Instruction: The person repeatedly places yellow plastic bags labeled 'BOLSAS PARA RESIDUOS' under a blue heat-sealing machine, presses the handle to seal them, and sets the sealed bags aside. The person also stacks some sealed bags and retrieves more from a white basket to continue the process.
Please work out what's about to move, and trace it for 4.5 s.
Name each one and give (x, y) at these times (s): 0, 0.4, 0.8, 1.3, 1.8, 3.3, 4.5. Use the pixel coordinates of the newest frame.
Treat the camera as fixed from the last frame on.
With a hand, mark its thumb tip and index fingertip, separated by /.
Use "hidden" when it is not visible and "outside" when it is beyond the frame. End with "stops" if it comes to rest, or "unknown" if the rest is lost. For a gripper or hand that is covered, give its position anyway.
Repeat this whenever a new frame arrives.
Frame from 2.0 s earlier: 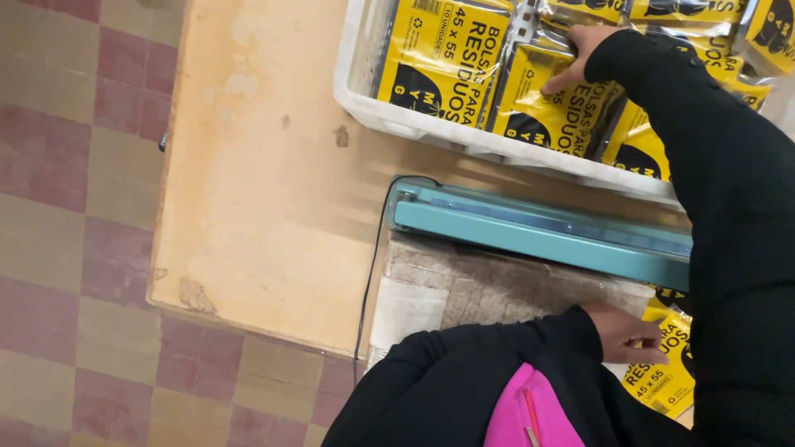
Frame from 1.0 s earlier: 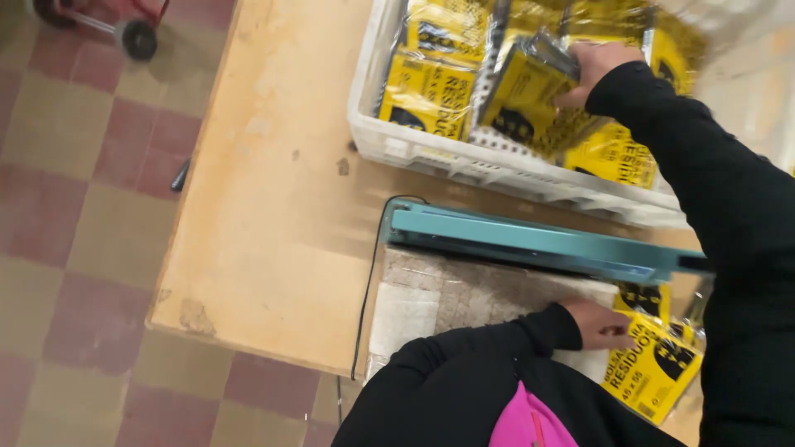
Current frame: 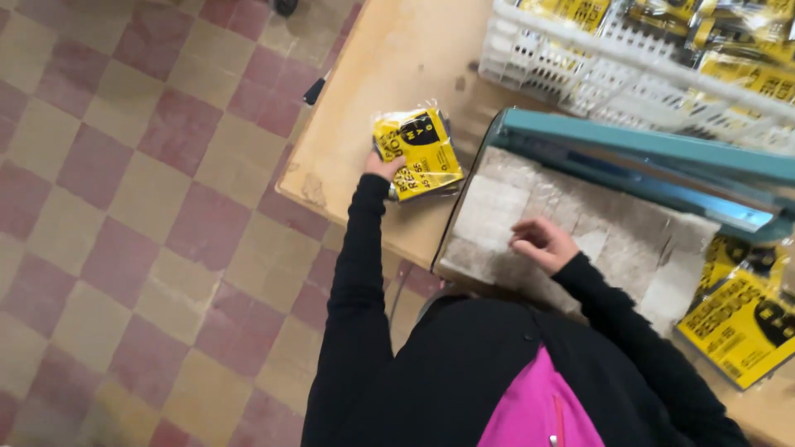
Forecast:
teal heat sealer handle: (652, 147) (652, 147) (652, 147) (652, 147) (652, 147) (652, 147) (614, 175)
yellow trash bag pack: (417, 151) (418, 155) (432, 141) (566, 271) (579, 288) (556, 219) (562, 219)
left hand: (403, 156)/(399, 145) (383, 121)/(376, 125) (394, 124)/(391, 124) (526, 242)/(530, 240) (551, 312)/(574, 288) (526, 170)/(513, 172) (525, 174)/(517, 179)
right hand: (517, 246)/(515, 228) (563, 271)/(561, 257) (543, 250)/(547, 232) (570, 258)/(569, 242) (605, 294)/(602, 279) (617, 183)/(623, 180) (593, 155)/(613, 156)

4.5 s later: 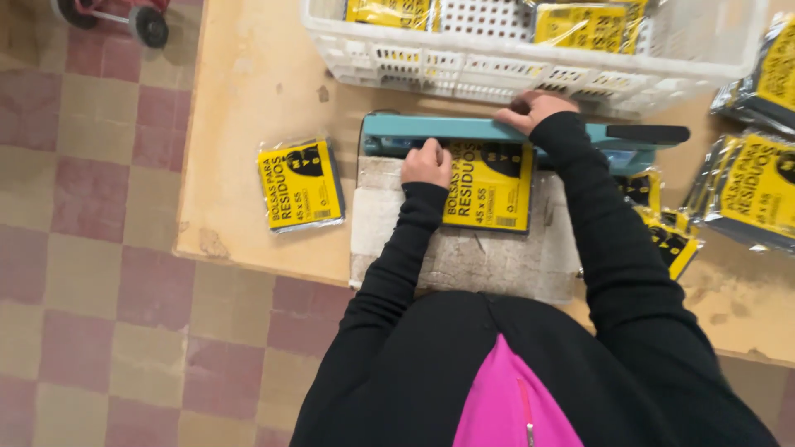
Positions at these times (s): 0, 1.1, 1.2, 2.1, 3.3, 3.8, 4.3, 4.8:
teal heat sealer handle: (524, 129) (521, 136) (520, 136) (558, 114) (558, 114) (558, 114) (561, 117) (529, 138)
yellow trash bag pack: (487, 185) (484, 189) (484, 189) (507, 193) (678, 241) stops
yellow trash bag pack: (301, 185) (297, 190) (298, 192) (329, 249) (508, 192) (501, 184) stops
left hand: (443, 152)/(437, 158) (257, 181)/(253, 185) (261, 178)/(254, 185) (261, 223)/(258, 216) (449, 152)/(446, 151) (452, 146)/(440, 151) (450, 142)/(440, 147) (428, 157)/(416, 171)
right hand: (497, 116)/(518, 111) (487, 126)/(515, 118) (486, 125)/(514, 118) (527, 179)/(549, 161) (541, 151)/(540, 150) (542, 139)/(552, 142) (512, 91)/(537, 86) (505, 121)/(527, 114)

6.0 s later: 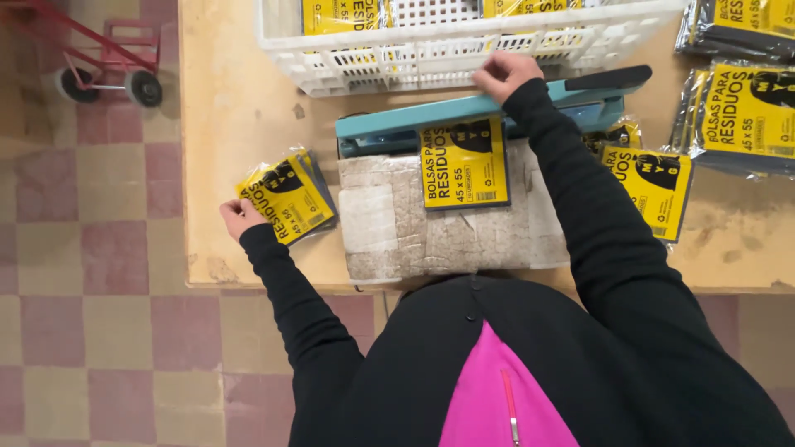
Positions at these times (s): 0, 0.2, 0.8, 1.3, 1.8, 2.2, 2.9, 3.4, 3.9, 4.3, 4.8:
teal heat sealer handle: (494, 103) (526, 74) (526, 74) (526, 74) (526, 74) (526, 74) (504, 98) (505, 106) (502, 107) (503, 100) (543, 75)
yellow trash bag pack: (463, 163) (463, 163) (467, 155) (664, 176) stops
yellow trash bag pack: (283, 199) (275, 196) (385, 185) (504, 195) (476, 163) (476, 156) (474, 159) (470, 162) (470, 162) (470, 162) (483, 156)
yellow trash bag pack: hidden (303, 182) (303, 182) (303, 182) (303, 182) (303, 182) (303, 182) (291, 188) (298, 196) (283, 188) (332, 224)
left hand: (250, 196)/(245, 201) (234, 199)/(230, 203) (318, 194)/(319, 195) (438, 171)/(438, 169) (428, 132)/(422, 135) (433, 127)/(425, 133) (431, 131)/(424, 137) (303, 165)/(292, 173) (271, 203)/(264, 208) (255, 188)/(249, 187) (274, 223)/(272, 225)
right hand: (473, 82)/(489, 78) (504, 74)/(505, 78) (508, 130)/(522, 115) (584, 165)/(608, 131) (516, 112)/(521, 113) (516, 106)/(528, 112) (483, 90)/(505, 78) (487, 99)/(507, 88) (479, 100)/(501, 91) (476, 92)/(499, 81) (501, 131)/(513, 127)

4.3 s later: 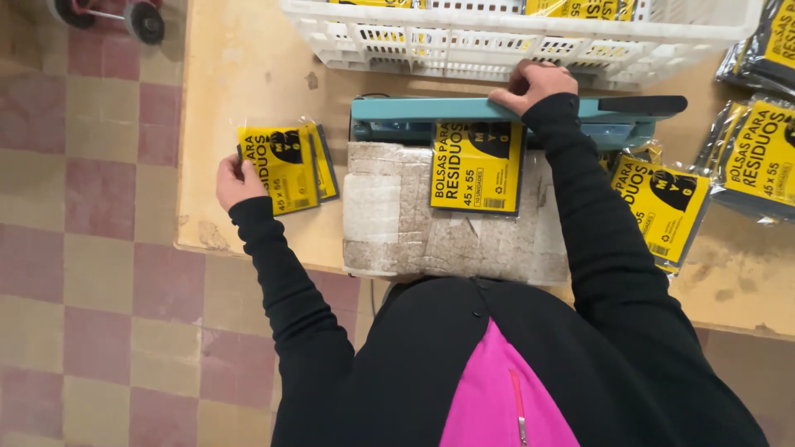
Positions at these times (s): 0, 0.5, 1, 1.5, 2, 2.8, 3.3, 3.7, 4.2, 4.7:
teal heat sealer handle: (518, 109) (566, 94) (566, 94) (566, 94) (566, 94) (527, 107) (526, 113) (530, 116) (540, 116) (567, 94)
yellow trash bag pack: (477, 165) (488, 163) (603, 186) (648, 189) stops
yellow trash bag pack: (278, 168) (325, 217) (459, 231) (504, 195) (490, 168) (485, 166) (488, 158) (489, 162) (495, 171) (512, 186)
left hand: (248, 162)/(242, 159) (266, 211)/(264, 212) (398, 222)/(400, 213) (452, 161)/(452, 156) (448, 131)/(434, 132) (441, 135)/(435, 140) (461, 154)/(441, 142) (467, 160)/(447, 150) (467, 161)/(450, 152) (464, 175)/(450, 152)
right hand: (491, 95)/(516, 87) (510, 140)/(522, 137) (643, 178)/(662, 170) (547, 160)/(540, 155) (534, 117)/(543, 119) (506, 97)/(527, 87) (506, 103)/(526, 93) (505, 104)/(525, 95) (515, 99)/(536, 87) (563, 148)/(568, 140)

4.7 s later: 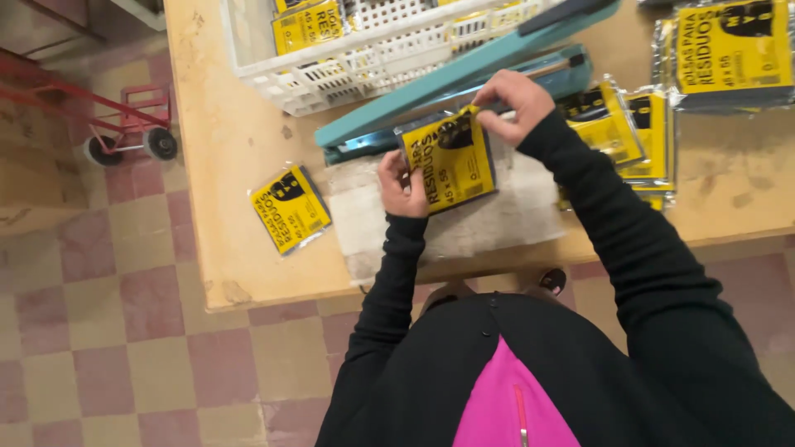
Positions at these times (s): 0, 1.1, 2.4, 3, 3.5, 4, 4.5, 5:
yellow trash bag pack: (447, 159) (569, 142) (696, 167) (722, 168) hidden hidden hidden hidden
yellow trash bag pack: hidden hidden (563, 136) (568, 139) (712, 153) (719, 174) stops
yellow trash bag pack: hidden hidden hidden hidden (562, 166) (562, 166) (557, 168) (533, 157)
left hand: (417, 171)/(396, 154) (571, 216)/(534, 204) (640, 180)/(612, 168) (555, 167)/(547, 181) (677, 161)/(657, 141) (670, 172)/(645, 157) (550, 198)/(537, 200) (534, 183)/(526, 187)
right hand: (480, 113)/(482, 105) (546, 113)/(555, 106) (728, 154)/(749, 151) (587, 172)/(573, 161) (748, 143)/(742, 135) (763, 135)/(787, 123) (579, 149)/(578, 120) (544, 128)/(546, 116)

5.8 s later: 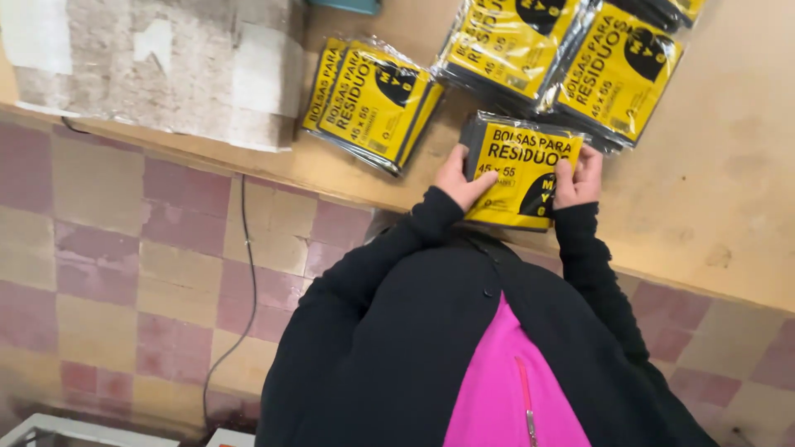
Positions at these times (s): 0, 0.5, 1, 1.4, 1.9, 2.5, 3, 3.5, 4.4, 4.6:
yellow trash bag pack: (375, 103) (375, 103) (368, 91) (369, 101) (434, 128) (534, 170) (537, 185) hidden hidden hidden
yellow trash bag pack: hidden hidden hidden hidden (379, 106) (379, 106) (391, 119) (503, 170) (494, 198) (492, 200)
left hand: (493, 173)/(480, 151) (463, 157)/(435, 148) (362, 148)/(346, 145) (355, 135)/(349, 134) (392, 147)/(382, 129) (499, 164)/(479, 143) (370, 161)/(353, 159) (470, 185)/(467, 149) (508, 198)/(478, 177) (500, 203)/(473, 184)
right hand: (556, 161)/(568, 141) (560, 133)/(598, 107) (384, 132)/(365, 103) (373, 124)/(358, 99) (472, 128)/(492, 81) (570, 175)/(587, 174) (410, 164)/(408, 137) (546, 181)/(585, 128) (534, 208)/(534, 197) (524, 212)/(526, 202)

